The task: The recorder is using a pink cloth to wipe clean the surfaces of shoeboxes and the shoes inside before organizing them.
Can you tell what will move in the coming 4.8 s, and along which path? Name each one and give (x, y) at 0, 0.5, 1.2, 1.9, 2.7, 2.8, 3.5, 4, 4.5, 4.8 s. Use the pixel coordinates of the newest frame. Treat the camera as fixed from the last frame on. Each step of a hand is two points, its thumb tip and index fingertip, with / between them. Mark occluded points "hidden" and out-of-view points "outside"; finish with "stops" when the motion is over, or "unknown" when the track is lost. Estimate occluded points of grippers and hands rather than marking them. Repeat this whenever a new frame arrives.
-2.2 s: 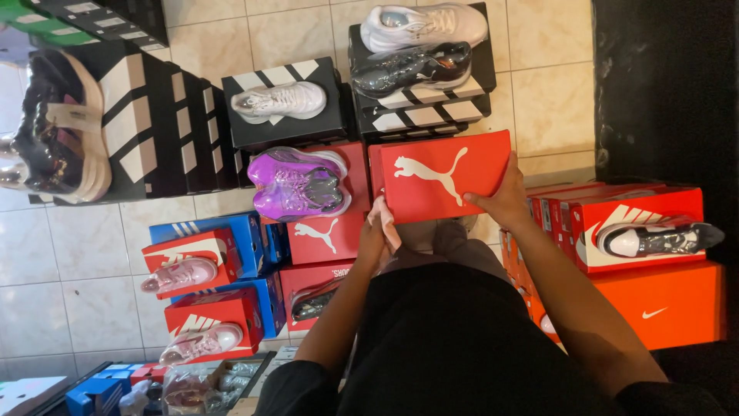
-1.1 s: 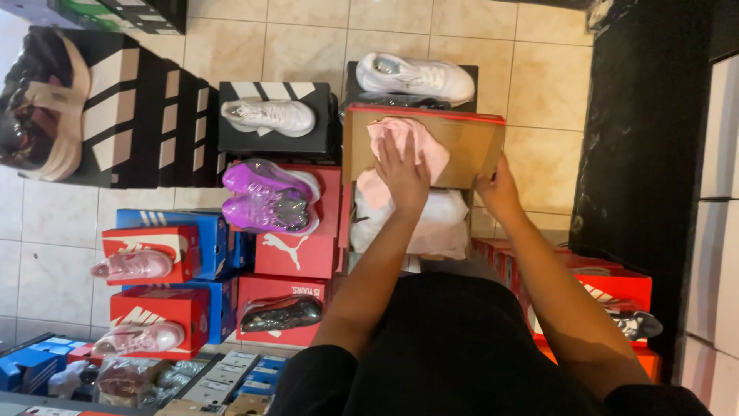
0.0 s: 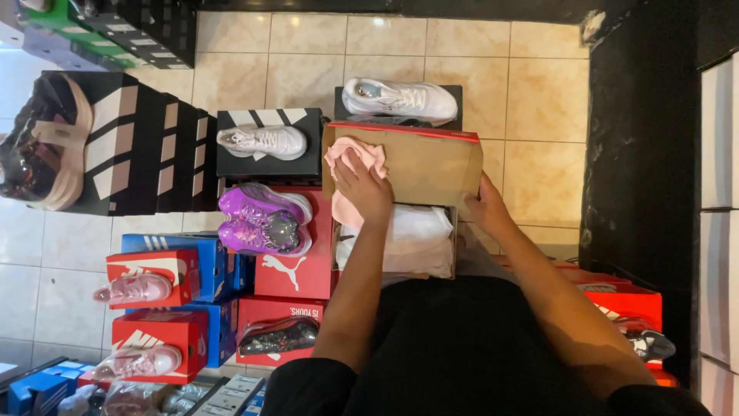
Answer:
pink cloth: (352, 171) (362, 167) (383, 162) (413, 264) (269, 303) (278, 304) (352, 291) (530, 238) (524, 240) (515, 252)
red Puma shoebox with white logo: (400, 202) (399, 203) (390, 200) (395, 229) (378, 236) (378, 236) (413, 233) (595, 197) (545, 213) (534, 230)
left hand: (376, 161)/(352, 146) (392, 168)/(379, 151) (400, 170)/(395, 151) (404, 273)/(403, 240) (246, 262)/(272, 281) (290, 257)/(291, 265) (366, 248)/(350, 245) (548, 210)/(533, 200) (534, 217)/(518, 214) (524, 229)/(504, 227)
right hand: (465, 193)/(467, 162) (462, 194)/(465, 165) (456, 208)/(463, 161) (459, 217)/(459, 200) (453, 268)/(459, 241) (444, 254)/(464, 242) (458, 250)/(472, 238) (650, 223)/(659, 209) (564, 208)/(582, 210) (541, 227)/(554, 230)

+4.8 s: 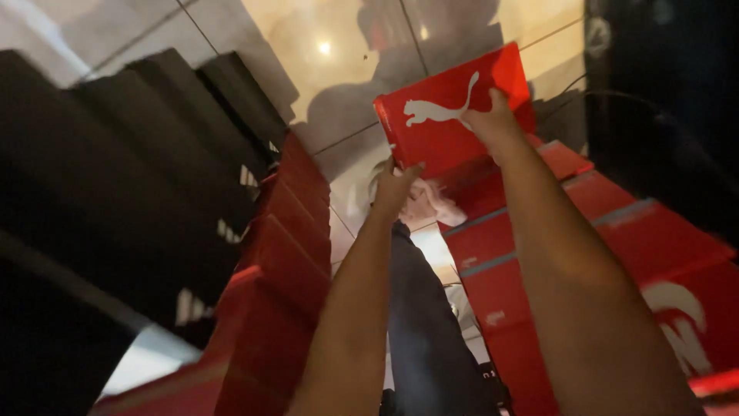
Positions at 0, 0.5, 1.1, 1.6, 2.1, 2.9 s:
pink cloth: (428, 205) (434, 198) (433, 170) (438, 176) (407, 139) outside
red Puma shoebox with white logo: (456, 113) (464, 111) (464, 114) (465, 121) (442, 117) (442, 117)
left hand: (429, 162)/(402, 151) (429, 161)/(399, 149) (404, 140)/(404, 134) (405, 120)/(421, 151) (384, 126)/(380, 121) outside
right hand: (464, 113)/(491, 92) (477, 132)/(500, 103) (499, 111)/(521, 71) (499, 124)/(528, 80) (426, 134)/(435, 117) outside

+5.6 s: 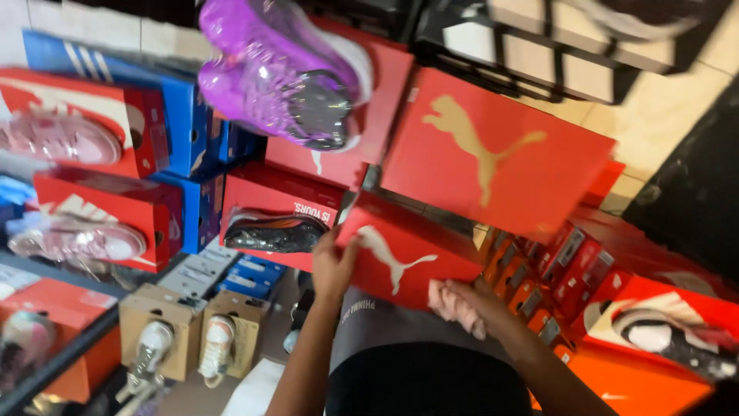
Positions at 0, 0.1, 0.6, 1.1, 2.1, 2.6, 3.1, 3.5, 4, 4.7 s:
pink cloth: (456, 306) (461, 326) (589, 329) (611, 226) (469, 198) (498, 209) (534, 146) (559, 156) (648, 184) (591, 146)
red Puma shoebox with white logo: (406, 257) (410, 277) (559, 312) (538, 241) (548, 240) (581, 252) (551, 246) (549, 240) (558, 234) (569, 249)
left hand: (357, 237)/(340, 225) (348, 256)/(329, 240) (452, 215)/(409, 181) (448, 164)/(424, 139) (440, 178)/(432, 159) (455, 177)/(447, 159) (480, 183)/(442, 159) (477, 183)/(444, 161) (473, 176)/(438, 157) (459, 167)/(446, 157)
right hand: (450, 277)/(459, 299) (454, 301)/(457, 303) (594, 304)/(591, 262) (585, 242)/(632, 208) (458, 259)/(447, 224) (485, 274)/(479, 225) (524, 135)/(513, 116) (542, 144)/(530, 129) (623, 181)/(616, 165) (529, 177)/(560, 134)

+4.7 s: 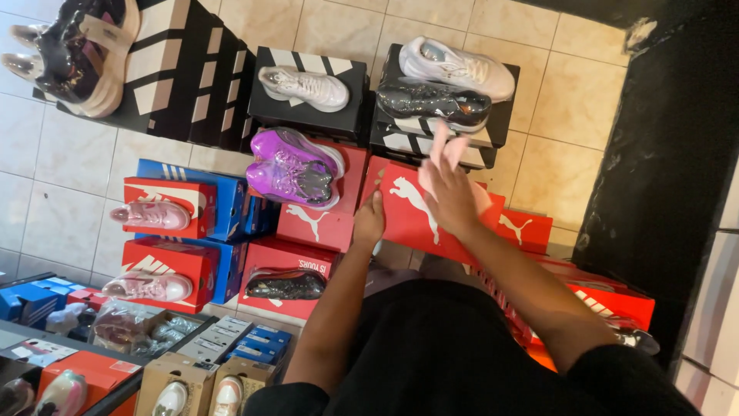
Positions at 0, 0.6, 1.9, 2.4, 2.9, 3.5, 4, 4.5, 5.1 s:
pink cloth: (448, 168) (428, 204) (408, 243) (400, 240) (390, 263) (366, 168) (360, 215) (423, 138) (409, 130)
red Puma shoebox with white logo: (436, 215) (436, 216) (437, 205) (429, 201) (428, 197) (433, 197) (430, 200) (453, 185) (446, 180)
left hand: (381, 189)/(380, 190) (380, 190)/(376, 190) (381, 186)/(378, 185) (376, 187)/(373, 185) (391, 285)/(389, 252) (369, 171)/(369, 173) (367, 208)/(366, 220) (431, 146)/(417, 123) (431, 145)/(431, 123)
right hand: (425, 192)/(427, 161) (409, 231)/(410, 206) (410, 232)/(416, 243) (405, 225)/(400, 228) (393, 265)/(382, 267) (447, 218)/(503, 173) (458, 216)/(501, 178) (527, 174)/(514, 159) (498, 191)/(509, 163)

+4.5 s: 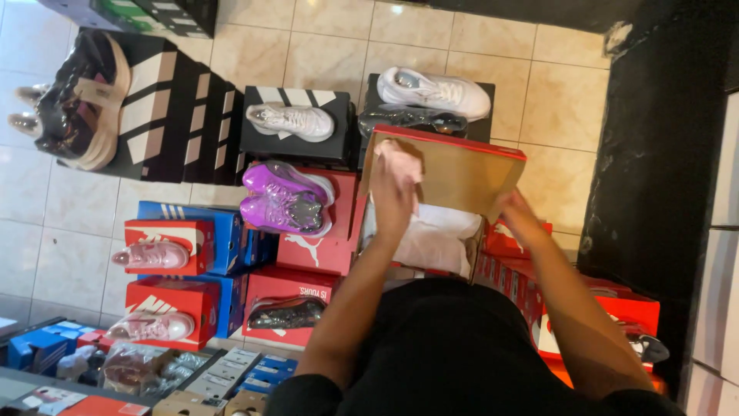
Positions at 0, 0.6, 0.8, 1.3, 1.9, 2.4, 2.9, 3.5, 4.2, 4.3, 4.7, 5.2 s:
pink cloth: (401, 165) (389, 157) (472, 179) (462, 178) (467, 183) (306, 288) (347, 281) (493, 289) (508, 256) (505, 255) (500, 263) (500, 262)
red Puma shoebox with white logo: (433, 208) (427, 202) (424, 202) (421, 199) (418, 196) (426, 228) (411, 239) (588, 243) (546, 228) (537, 229) (533, 239) (532, 239)
left hand: (409, 172)/(393, 152) (412, 168)/(410, 148) (478, 193)/(490, 175) (463, 189)/(468, 175) (471, 196)/(479, 182) (298, 240)/(306, 282) (373, 246)/(357, 229) (528, 259)/(505, 242) (522, 236)/(510, 237) (517, 237)/(506, 237) (507, 245)/(499, 246) (508, 245)/(498, 247)
right hand: (506, 190)/(494, 176) (482, 207)/(491, 179) (482, 208)/(492, 179) (478, 211)/(486, 179) (476, 212)/(480, 179) (486, 238)/(482, 218) (443, 244)/(467, 227) (672, 218)/(663, 234) (577, 222)/(577, 223) (569, 224)/(569, 227) (564, 233)/(564, 234) (564, 233)/(566, 232)

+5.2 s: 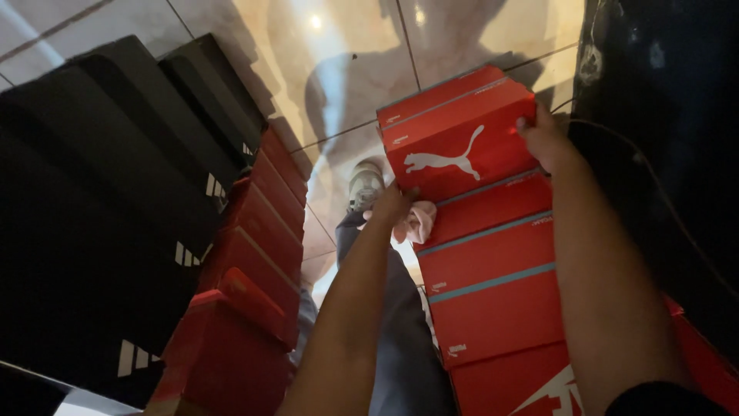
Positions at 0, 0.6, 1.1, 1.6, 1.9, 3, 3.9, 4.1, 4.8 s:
pink cloth: (415, 222) (405, 206) outside outside (124, 372) (220, 336) (238, 393) outside outside
red Puma shoebox with white logo: (148, 321) (148, 321) (148, 321) (148, 321) (118, 296) (200, 275) (204, 326) (181, 378) outside
left hand: (418, 188)/(408, 182) (359, 170)/(357, 158) outside outside (69, 340)/(53, 338) (124, 329)/(123, 311) (90, 408)/(108, 382) outside outside
right hand: (518, 118)/(523, 102) (451, 105)/(480, 95) outside outside (106, 359)/(108, 361) (205, 314)/(206, 329) (220, 371)/(231, 389) outside outside

